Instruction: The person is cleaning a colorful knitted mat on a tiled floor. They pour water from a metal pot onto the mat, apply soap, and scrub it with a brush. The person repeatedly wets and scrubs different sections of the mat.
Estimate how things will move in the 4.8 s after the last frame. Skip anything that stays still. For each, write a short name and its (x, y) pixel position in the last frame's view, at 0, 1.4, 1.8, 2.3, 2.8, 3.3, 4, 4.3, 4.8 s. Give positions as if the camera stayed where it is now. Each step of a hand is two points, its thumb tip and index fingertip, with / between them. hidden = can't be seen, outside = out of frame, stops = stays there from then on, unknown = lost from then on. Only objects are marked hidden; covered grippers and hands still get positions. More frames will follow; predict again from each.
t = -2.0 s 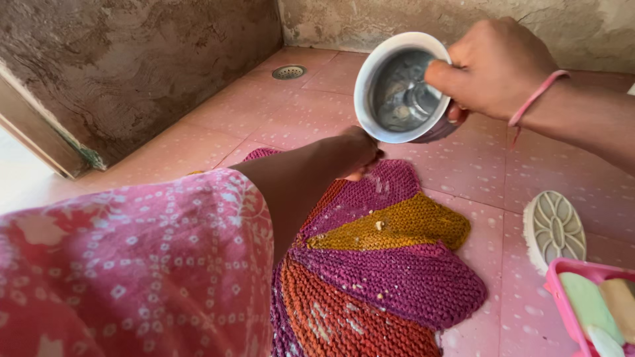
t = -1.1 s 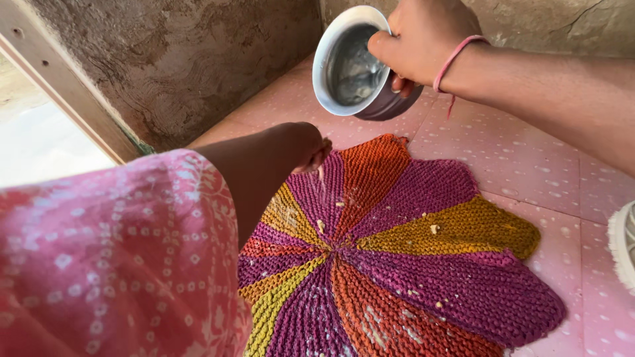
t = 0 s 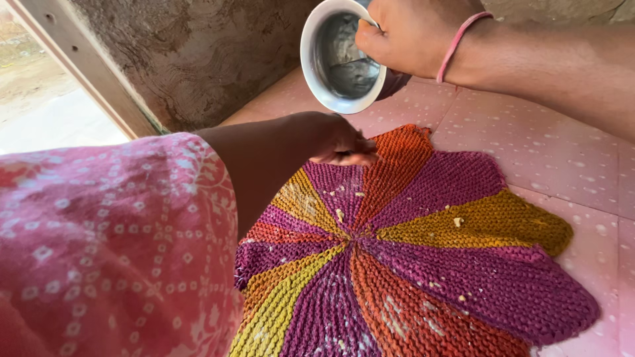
steel water pot: (352, 56) (297, 190) (312, 183) (357, 177) (567, 199) (606, 201) (625, 192) stops
left hand: (371, 141)/(369, 151) (347, 252)/(346, 255) (330, 225)/(315, 234) (377, 200)/(370, 207) (426, 211)/(410, 197) (497, 229)/(501, 192) (490, 243)/(512, 195) (495, 250)/(513, 202) (502, 253)/(508, 210)
right hand: (364, 29)/(390, 42) (314, 144)/(358, 161) (337, 133)/(366, 157) (387, 124)/(426, 147) (591, 166)/(595, 182) (625, 186)/(628, 198) outside (632, 222)/outside (610, 235)/outside

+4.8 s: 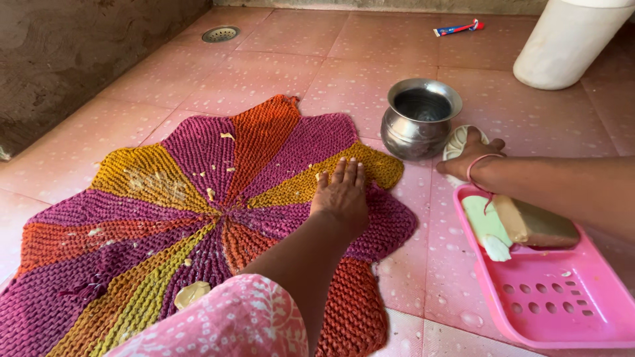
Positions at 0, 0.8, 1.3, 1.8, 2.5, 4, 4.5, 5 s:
white oval scrub brush: (463, 151) (371, 125) (197, 295) (202, 312) (196, 356) (163, 306) (157, 303) (139, 315)
left hand: (357, 200)/(359, 162) (288, 261)/(274, 224) (224, 308)/(228, 271) (262, 302)/(234, 225) (251, 340)/(255, 263) (224, 305)/(192, 253) (225, 305)/(186, 252) (158, 262)/(187, 273)
right hand: (437, 169)/(472, 130) (394, 141)/(409, 86) (271, 272)/(235, 228) (273, 275)/(241, 243) outside/(296, 299) (235, 327)/(203, 271) (235, 329)/(198, 270) (235, 298)/(238, 250)

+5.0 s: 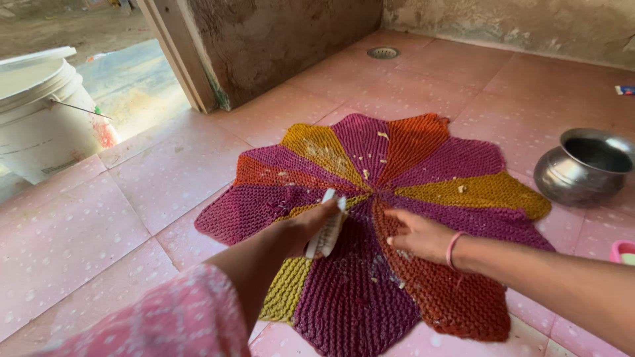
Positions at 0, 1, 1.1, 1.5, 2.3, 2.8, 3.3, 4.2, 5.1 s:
white oval scrub brush: (327, 224) (399, 249) (391, 243) (346, 199) (443, 207) (464, 218) (438, 191) (444, 167) (367, 162)
left hand: (336, 198)/(338, 217) (389, 223)/(416, 244) (387, 217)/(401, 238) (356, 209)/(348, 180) (463, 218)/(434, 178) (482, 240)/(470, 191) (464, 176)/(445, 185) (461, 175)/(444, 150) (383, 172)/(370, 144)
right hand: (388, 242)/(388, 212) (401, 218)/(391, 235) (401, 219)/(392, 233) (426, 229)/(428, 220) (463, 283)/(482, 224) (474, 279)/(483, 212) (474, 228)/(488, 184) (476, 262)/(485, 200) (424, 198)/(443, 186)

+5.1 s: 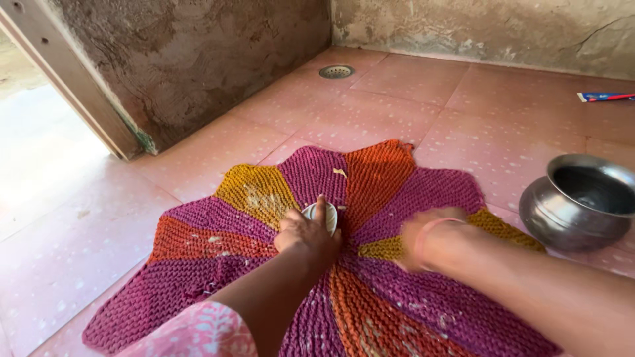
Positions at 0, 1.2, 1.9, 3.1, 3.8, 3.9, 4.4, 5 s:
white oval scrub brush: (319, 220) (343, 203) (315, 181) (307, 192) (252, 185) (267, 193) (290, 199) (311, 263)
left hand: (340, 232)/(321, 195) (363, 210)/(346, 177) (327, 154)/(327, 176) (322, 198)/(306, 169) (269, 164)/(243, 152) (280, 193)/(271, 167) (310, 203)/(286, 178) (331, 272)/(295, 228)
right hand: (395, 268)/(417, 243) (337, 283)/(373, 220) (322, 242)/(369, 192) (327, 244)/(370, 193) (323, 239)/(359, 198) (325, 240)/(361, 198) (329, 247)/(333, 214) (425, 352)/(393, 321)

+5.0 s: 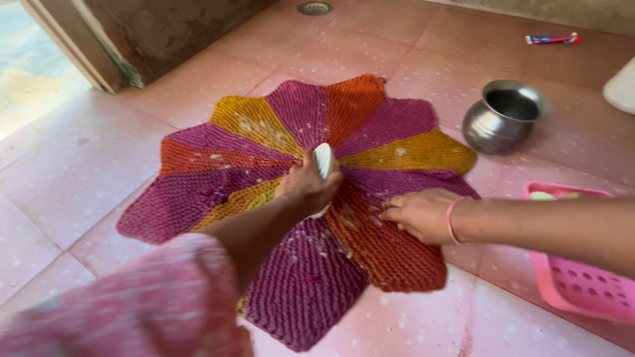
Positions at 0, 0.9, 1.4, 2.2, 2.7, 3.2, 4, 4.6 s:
white oval scrub brush: (320, 174) (395, 248) (392, 248) (404, 267) (413, 269) (406, 259) (388, 236) (410, 262)
left hand: (337, 176)/(306, 150) (406, 273)/(388, 218) (395, 265)/(392, 221) (393, 291)/(416, 246) (411, 293)/(420, 243) (401, 280)/(406, 241) (396, 272)/(390, 248) (410, 274)/(411, 246)
right hand: (403, 230)/(380, 216) (460, 323)/(430, 301) (466, 343)/(439, 316) (462, 351)/(412, 308) (456, 336)/(417, 306) (457, 334)/(413, 307) (453, 322)/(409, 300) (456, 322)/(414, 304)

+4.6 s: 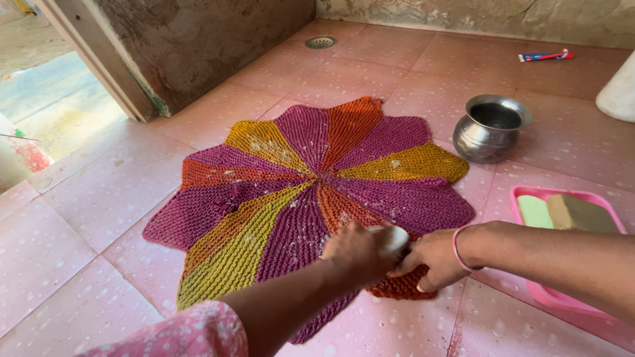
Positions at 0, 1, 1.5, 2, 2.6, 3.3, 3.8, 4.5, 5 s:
white oval scrub brush: (387, 241) (366, 235) (330, 237) (350, 226) (345, 229) (328, 203) (345, 211) (350, 214) (341, 208)
left hand: (387, 250)/(390, 228) (368, 240)/(359, 224) (336, 222)/(339, 231) (345, 235)/(365, 238) (348, 261)/(339, 207) (329, 212)/(336, 202) (342, 221)/(345, 200) (346, 223)/(355, 209) (347, 211)/(346, 204)
right hand: (427, 290)/(393, 279) (422, 290)/(389, 276) (419, 291)/(389, 277) (399, 243)/(396, 233) (398, 274)/(365, 245) (413, 267)/(363, 258) (413, 261)/(362, 256) (415, 264)/(365, 259) (411, 268)/(365, 257)

